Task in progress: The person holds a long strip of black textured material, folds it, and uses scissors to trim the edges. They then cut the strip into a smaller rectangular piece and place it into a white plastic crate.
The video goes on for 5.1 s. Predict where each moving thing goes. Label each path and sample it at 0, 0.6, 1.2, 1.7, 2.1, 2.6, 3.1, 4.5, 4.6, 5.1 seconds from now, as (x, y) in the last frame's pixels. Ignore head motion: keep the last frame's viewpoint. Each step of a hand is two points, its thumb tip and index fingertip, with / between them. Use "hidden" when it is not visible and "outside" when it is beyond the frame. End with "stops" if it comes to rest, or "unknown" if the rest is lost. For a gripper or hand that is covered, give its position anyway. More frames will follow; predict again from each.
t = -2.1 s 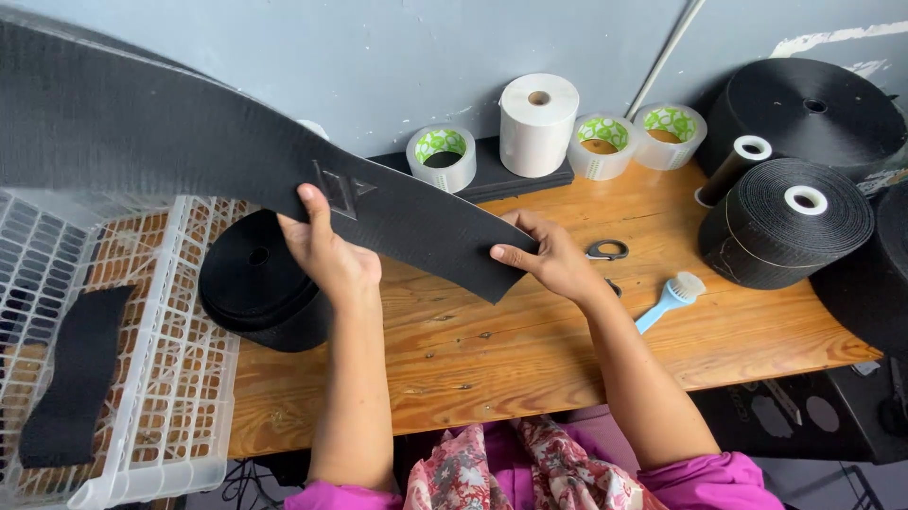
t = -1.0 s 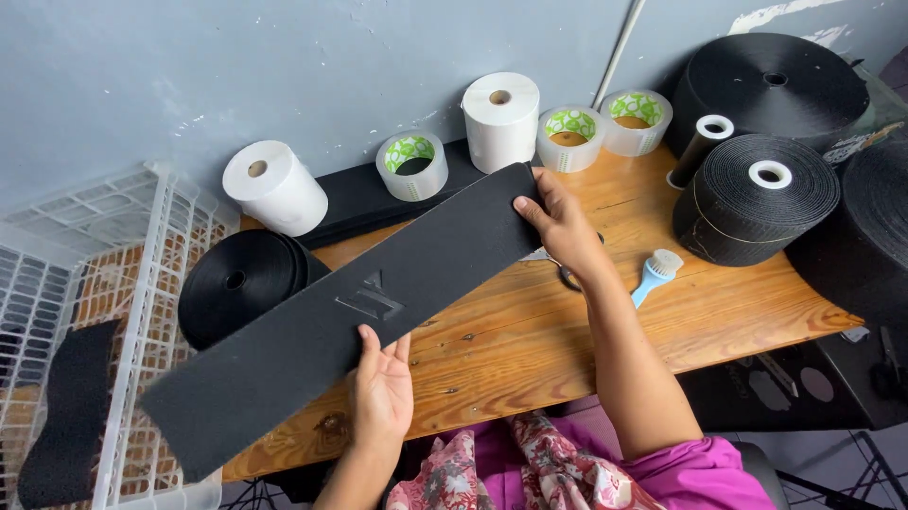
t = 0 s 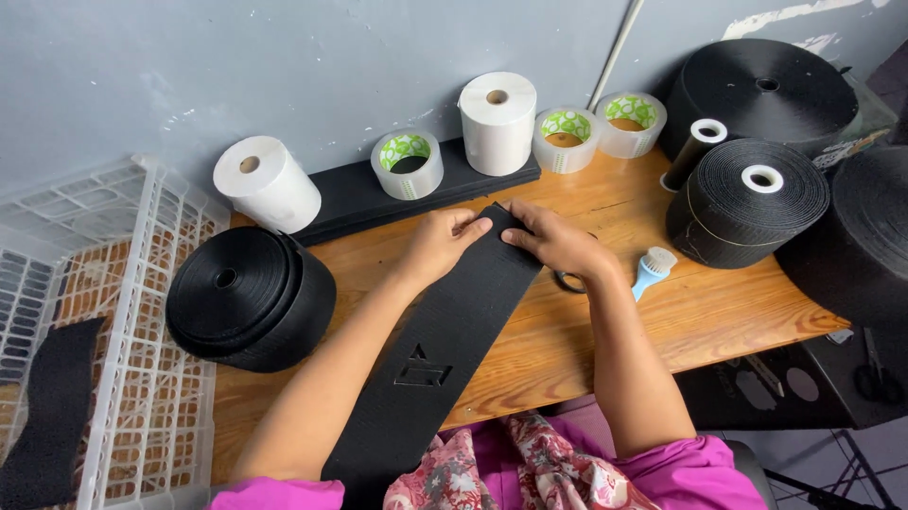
long black strip with embossed logo: (421, 368) (412, 351) (409, 349) (409, 350) (411, 351) (415, 351) (417, 356) (491, 240) (494, 238) (502, 247)
left hand: (490, 221)/(486, 224) (468, 201)/(460, 223) (466, 204)/(464, 215) (467, 204)/(465, 213) (469, 208)/(466, 216) (474, 211)/(465, 232) (495, 224)/(486, 230) (336, 344)/(323, 357) (334, 359)/(333, 354) (335, 375)/(334, 366)
right hand: (502, 233)/(495, 225) (532, 191)/(512, 202) (521, 215)/(514, 216) (521, 216)/(514, 218) (520, 218)/(512, 218) (514, 217)/(512, 226) (502, 219)/(503, 224) (635, 145)/(633, 158) (630, 145)/(626, 158) (617, 151)/(612, 159)

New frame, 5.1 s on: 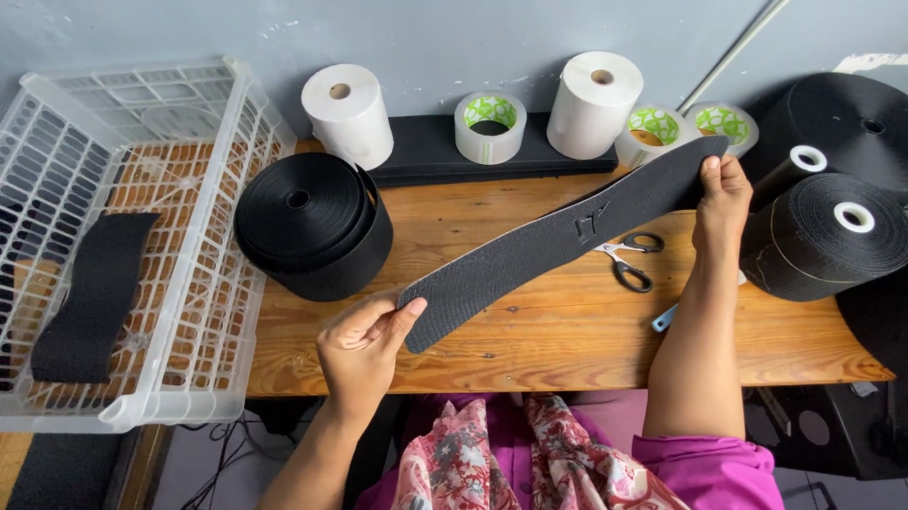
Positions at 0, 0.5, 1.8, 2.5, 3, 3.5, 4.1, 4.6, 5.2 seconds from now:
long black strip with embossed logo: (587, 224) (585, 222) (581, 223) (558, 226) (506, 249) (535, 223) (538, 222) (538, 224) (470, 283)
left hand: (419, 307)/(417, 298) (418, 301)/(413, 298) (411, 297)/(406, 302) (378, 302)/(374, 305) (338, 328)/(314, 351) (355, 281)/(334, 306) (360, 286)/(348, 294) (361, 291)/(349, 295) (327, 381)/(324, 367)
right hand: (711, 156)/(703, 162) (707, 157)/(697, 159) (704, 159)/(694, 163) (709, 155)/(699, 161) (666, 155)/(662, 174) (698, 151)/(692, 166) (699, 152)/(694, 162) (699, 152)/(691, 159) (624, 166)/(616, 176)

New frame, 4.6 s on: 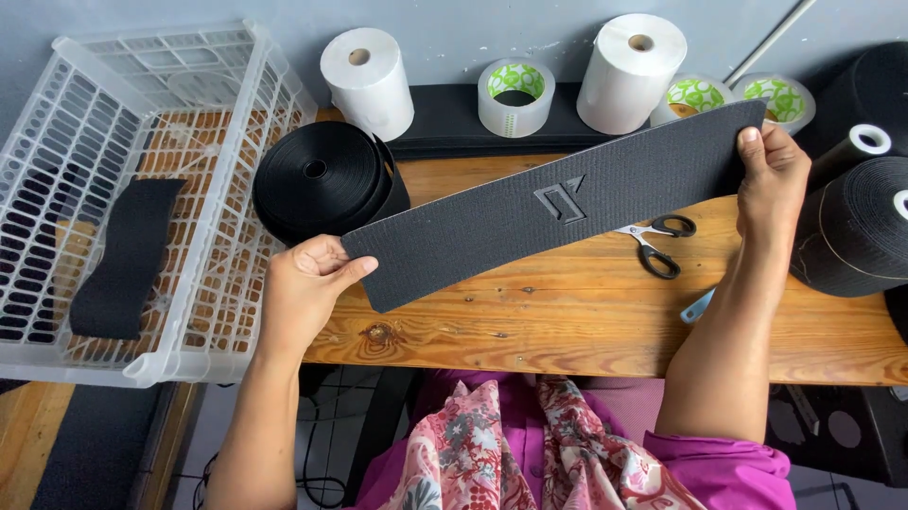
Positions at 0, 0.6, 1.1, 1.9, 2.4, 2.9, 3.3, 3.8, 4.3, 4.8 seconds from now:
long black strip with embossed logo: (560, 201) (486, 260) (495, 261) (511, 270) (509, 274) (509, 277) (502, 278) (506, 275) (493, 272) (494, 272)
left hand: (375, 263)/(363, 267) (342, 349)/(340, 336) (463, 234)/(470, 201) (611, 151)/(613, 148) (606, 149)/(608, 150) (603, 149)/(604, 153) (593, 162)/(586, 169) (589, 162)/(583, 167) (570, 164)/(567, 162) (580, 173)/(550, 187)
right hand: (746, 127)/(736, 135) (659, 141)/(649, 152) (643, 150)/(631, 153) (648, 151)/(637, 155) (642, 152)/(633, 161) (640, 153)/(633, 166) (639, 154)/(631, 166) (701, 133)/(673, 169) (637, 182)/(631, 181) (632, 183)/(624, 184)

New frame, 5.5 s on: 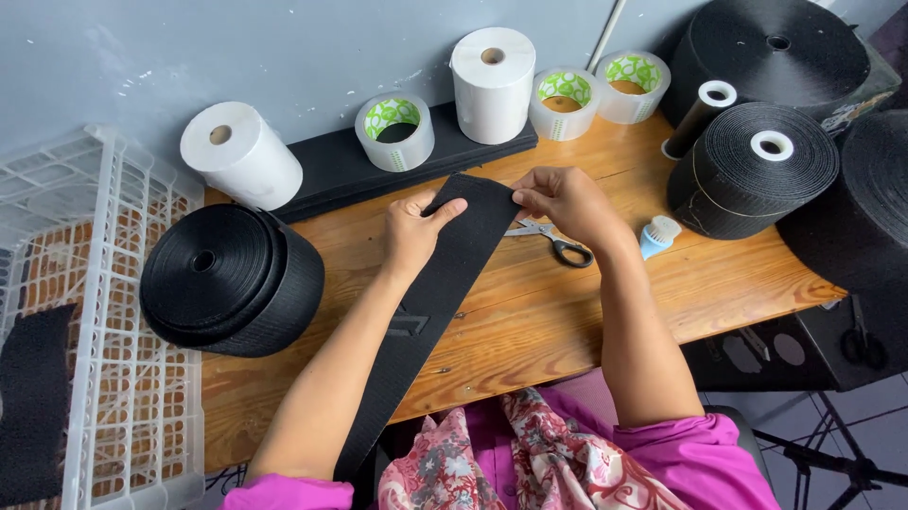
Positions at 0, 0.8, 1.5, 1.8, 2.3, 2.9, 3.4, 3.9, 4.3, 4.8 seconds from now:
long black strip with embossed logo: (409, 323) (408, 336) (403, 335) (403, 337) stops
black-handled scissors: (548, 231) (551, 228) (552, 226) (572, 209) (531, 248) stops
left hand: (461, 199)/(431, 227) (450, 207)/(447, 215) (441, 202)/(440, 209) (438, 204)/(435, 213) (439, 204)/(434, 216) (454, 206)/(441, 232) (454, 209)/(423, 240) stops
right hand: (517, 198)/(511, 198) (585, 253)/(587, 227) (576, 242)/(591, 232) (550, 244)/(546, 232) (535, 280)/(517, 290) (530, 292)/(523, 286) (534, 292)/(521, 286) (528, 295)/(523, 285) (532, 296)/(527, 286) (533, 297)/(532, 286)

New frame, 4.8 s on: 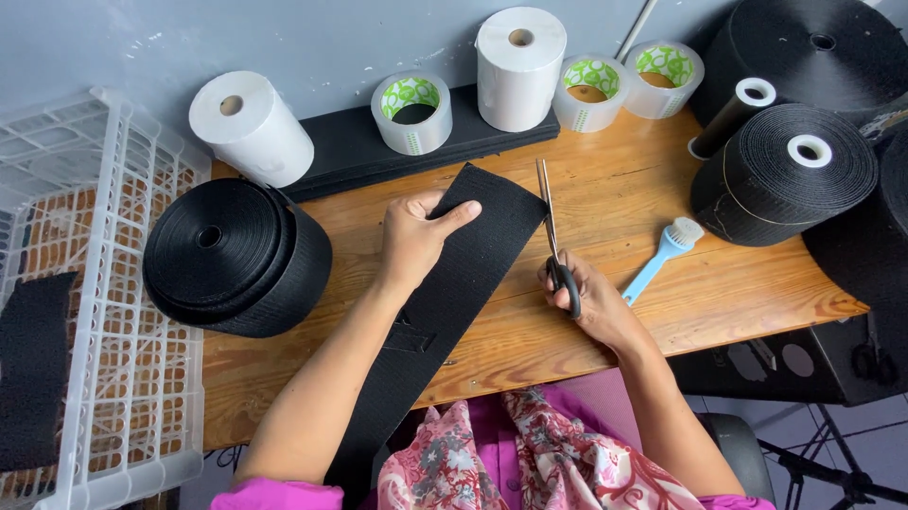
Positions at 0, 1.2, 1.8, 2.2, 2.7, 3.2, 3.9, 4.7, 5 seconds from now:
light blue brush with white bristles: (660, 258) (660, 258) (660, 258) (660, 258) (664, 258) (660, 258) (676, 269) (650, 254) (650, 254)
left hand: (477, 201)/(442, 232) (480, 204)/(441, 237) (483, 206)/(442, 237) (485, 205)/(442, 235) (486, 204)/(441, 234) (487, 209)/(446, 237) (490, 208)/(449, 236) (495, 235)/(491, 227) (509, 236)/(503, 235)
right hand: (547, 297)/(545, 286) (561, 300)/(546, 293) (561, 293)/(541, 286) (552, 294)/(545, 281) (560, 294)/(563, 285) (560, 297)/(573, 298) (577, 263)/(602, 244) (573, 241)/(580, 226) (517, 218)/(520, 199)

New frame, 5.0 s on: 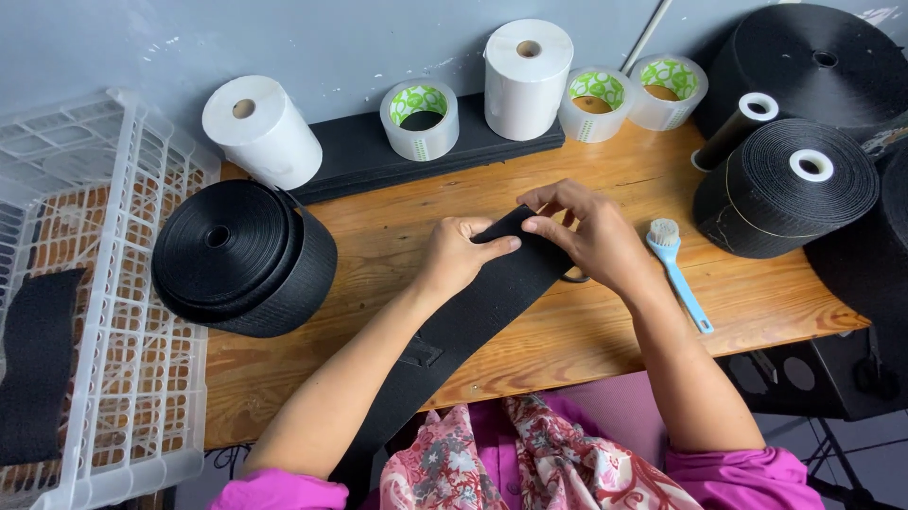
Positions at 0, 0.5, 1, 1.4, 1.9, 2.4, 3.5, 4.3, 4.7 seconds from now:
long black strip with embossed logo: (421, 353) (413, 358) (410, 362) stops
black-handled scissors: (573, 275) (573, 275) (545, 234) (549, 215) (556, 239) (552, 233) (555, 228) (560, 237) (563, 238)
left hand: (514, 241)/(509, 240) (504, 244)/(487, 257) (504, 254)/(501, 241) (508, 260)/(505, 247) (508, 266)/(501, 253) stops
right hand: (523, 223)/(527, 204) (578, 240)/(580, 232) (571, 257)/(590, 243) (580, 252)/(576, 237) (590, 300)/(594, 252) (586, 298)/(590, 253) (579, 293)/(584, 246) (584, 301)/(592, 254) (589, 305)/(599, 256)

